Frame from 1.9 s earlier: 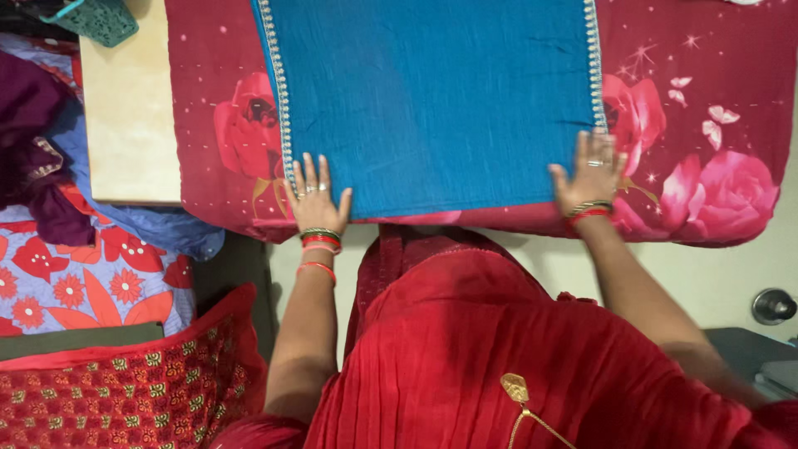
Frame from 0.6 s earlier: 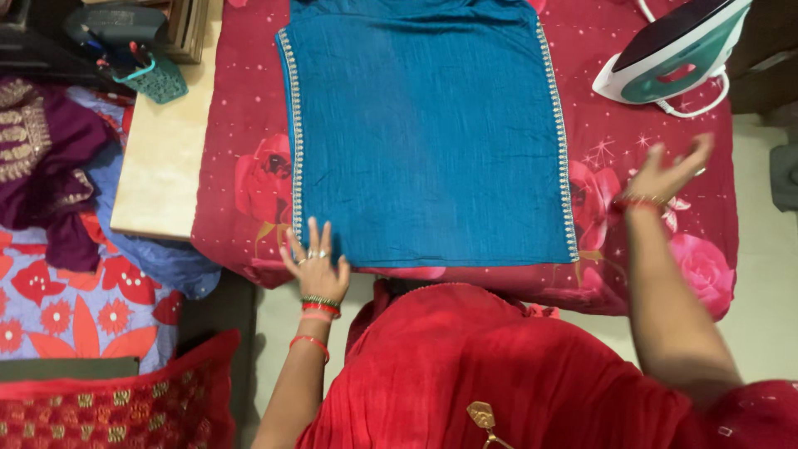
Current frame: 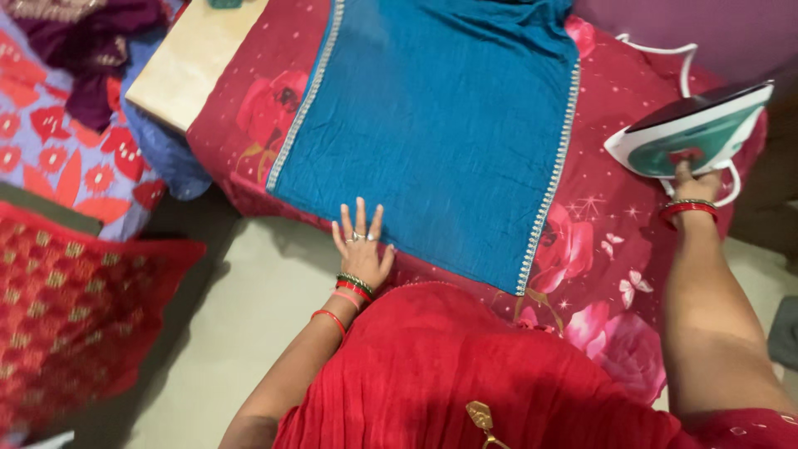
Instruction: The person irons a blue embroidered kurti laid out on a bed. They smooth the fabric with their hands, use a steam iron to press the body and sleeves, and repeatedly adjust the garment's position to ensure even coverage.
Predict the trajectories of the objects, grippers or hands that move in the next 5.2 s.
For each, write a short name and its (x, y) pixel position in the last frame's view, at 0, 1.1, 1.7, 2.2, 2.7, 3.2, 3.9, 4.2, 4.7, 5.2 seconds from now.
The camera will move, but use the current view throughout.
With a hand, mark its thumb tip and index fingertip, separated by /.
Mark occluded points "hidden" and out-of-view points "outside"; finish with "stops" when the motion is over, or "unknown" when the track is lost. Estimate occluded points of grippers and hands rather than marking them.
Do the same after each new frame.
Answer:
white and teal steam iron: (688, 132) (291, 160) (269, 167) (348, 213) (293, 159) (289, 96) (302, 88) (319, 62) (356, 100) (361, 60)
left hand: (392, 247)/(379, 206) (272, 175)/(279, 176) (251, 205)/(248, 203) (252, 196)/(238, 192) (252, 181)/(240, 173) (324, 168)/(289, 145) (321, 170)/(293, 142) (323, 169)/(294, 139) (342, 137)/(321, 100) (340, 135)/(319, 99)
right hand: (680, 156)/(706, 136) (303, 151)/(330, 139) (278, 158)/(306, 144) (371, 211)/(400, 196) (300, 150)/(326, 137) (293, 82)/(323, 71) (319, 82)/(346, 67) (324, 56)/(346, 45) (375, 105)/(410, 97) (375, 61)/(403, 52)

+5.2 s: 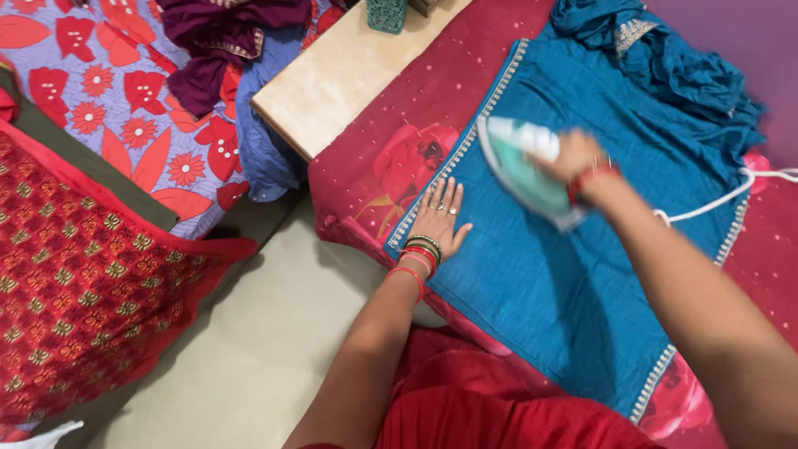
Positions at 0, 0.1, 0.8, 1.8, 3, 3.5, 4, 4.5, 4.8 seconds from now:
white and teal steam iron: (526, 167) (535, 212) (552, 117) (517, 263) (399, 211) (526, 311) (544, 313) (551, 227) (569, 376)
left hand: (470, 223)/(458, 183) (472, 225)/(460, 184) (475, 221)/(462, 181) (426, 241)/(418, 202) (366, 234)/(323, 198) (479, 231)/(475, 191) (471, 231)/(472, 194) (465, 234)/(467, 198) (472, 244)/(475, 207)
right hand: (526, 161)/(552, 156) (539, 207)/(564, 202) (545, 103)/(577, 103) (518, 270)/(548, 264) (388, 206)/(423, 199) (530, 320)/(561, 325) (543, 334)/(577, 331) (546, 219)/(577, 228) (570, 401)/(596, 397)

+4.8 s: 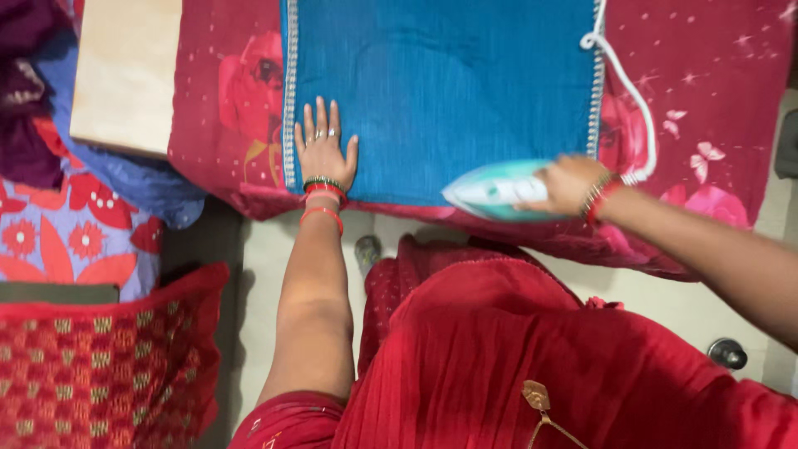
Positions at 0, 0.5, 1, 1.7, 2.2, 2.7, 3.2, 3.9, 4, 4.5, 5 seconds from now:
white and teal steam iron: (509, 191) (544, 97) (599, 119) (597, 135) (576, 190) (580, 204) (643, 163) (621, 169) (590, 191) (613, 40) (577, 152)
left hand: (354, 139)/(331, 103) (384, 133)/(358, 96) (463, 159)/(454, 112) stops
right hand: (518, 211)/(542, 190) (541, 94)/(573, 87) (605, 108)/(648, 116) (604, 124)/(635, 132) (578, 190)/(612, 204) (585, 205)/(601, 206) (648, 146)/(663, 168) (630, 154)/(647, 170) (588, 190)/(609, 197) (616, 23)/(649, 34) (584, 162)/(609, 153)

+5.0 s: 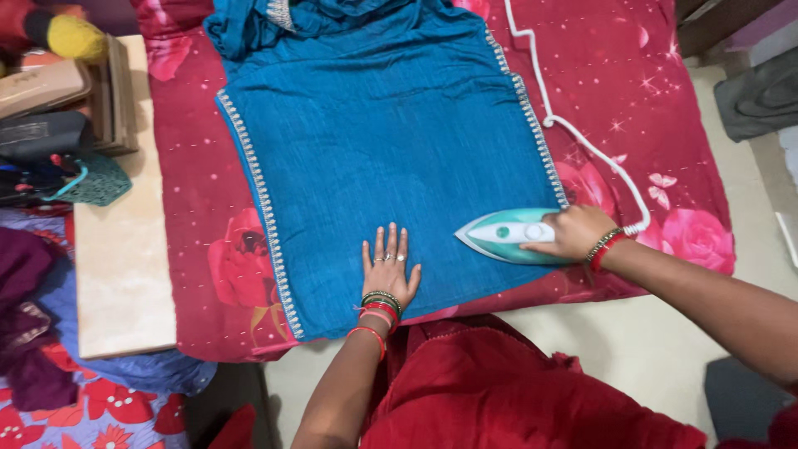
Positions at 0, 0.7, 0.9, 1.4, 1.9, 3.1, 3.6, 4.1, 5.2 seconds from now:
white and teal steam iron: (516, 236) (458, 234) (439, 229) (358, 157) (308, 170) (282, 200) (288, 237) (408, 312) (513, 157)
left hand: (416, 266)/(401, 229) (360, 265)/(324, 237) (330, 275)/(291, 251) (310, 280)/(270, 257) (284, 294)/(230, 272) (284, 305)/(216, 285) (211, 322)/(215, 287) (287, 236)/(283, 218) (354, 261)/(325, 233)
right hand: (524, 247)/(545, 227) (471, 249)/(494, 219) (452, 240)/(470, 208) (348, 155)/(376, 139) (306, 172)/(330, 141) (274, 203)/(298, 175) (280, 239)/(308, 206) (418, 331)/(436, 299) (507, 142)/(540, 139)

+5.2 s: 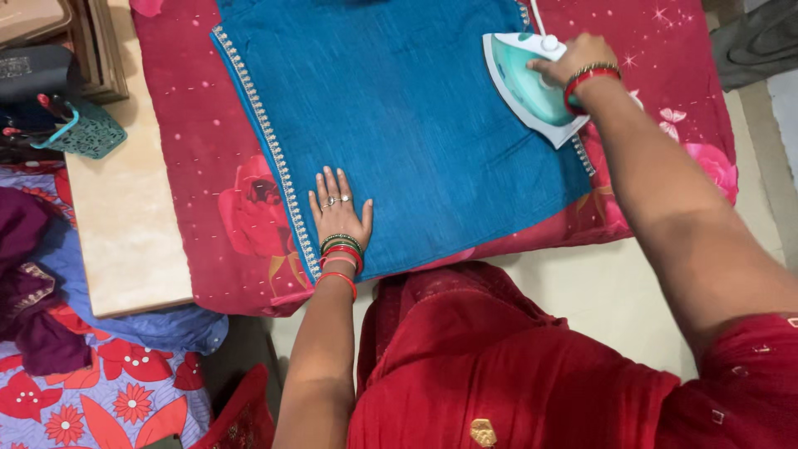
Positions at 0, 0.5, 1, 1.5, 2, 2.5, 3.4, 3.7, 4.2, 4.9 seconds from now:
white and teal steam iron: (531, 85) (545, 207) (535, 149) (517, 109) (565, 177) (640, 61) (640, 45) stops
blue embroidered kurti: (405, 112) (405, 112) (405, 112) (405, 112) (405, 112) (405, 112) (419, 91) (416, 159) (402, 178) (380, 136)
left hand: (368, 199)/(336, 170) (372, 197)/(339, 169) (366, 199)/(332, 169) (361, 202)/(329, 173) (362, 203)/(332, 173) (356, 207)/(329, 175) (300, 235)/(295, 226) (312, 315)/(307, 310) (328, 365)/(319, 362) (329, 254)/(288, 236)
right hand: (525, 68)/(559, 65) (558, 218)/(586, 201) (548, 158)/(574, 144) (517, 99)/(550, 95) (581, 183)/(606, 167) (647, 32)/(702, 12) (585, 174)/(586, 176) (594, 240)/(593, 239) (574, 300)/(581, 296) (490, 172)/(506, 124)

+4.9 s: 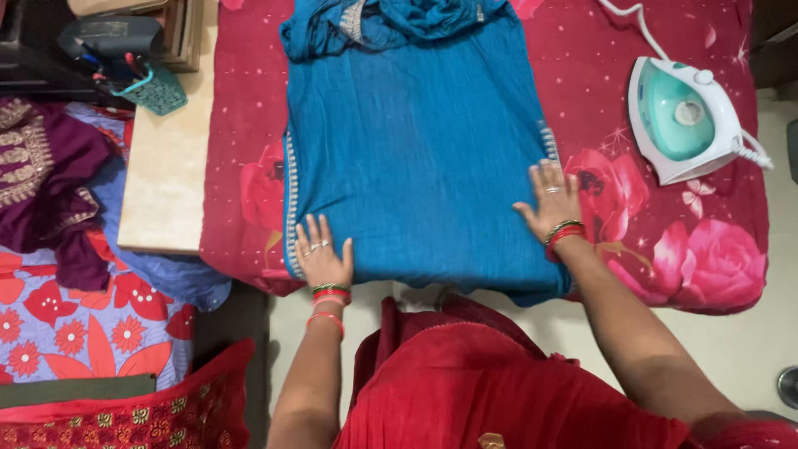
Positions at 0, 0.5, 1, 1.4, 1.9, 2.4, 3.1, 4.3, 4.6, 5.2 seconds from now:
blue embroidered kurti: (418, 150) (435, 144) (416, 124) (435, 114) (437, 86) (440, 100) (447, 80) (432, 101) (423, 113) (434, 116)
left hand: (351, 240)/(322, 215) (352, 244)/(331, 208) (306, 137)/(299, 144) (338, 17)/outside outside (339, 6)/(332, 11) (391, 51)/(363, 15) (346, 105)/(324, 75) (352, 106)/(333, 74) (363, 77)/(330, 46)
right hand: (510, 203)/(532, 164) (546, 121)/(564, 120) (536, 102)/(544, 98) (519, 32)/(540, 27) (540, 12)/(554, 6) (516, 2)/outside (468, 98)/(489, 53) (556, 107)/(568, 114) (552, 102)/(570, 124) (578, 94)/(572, 115)

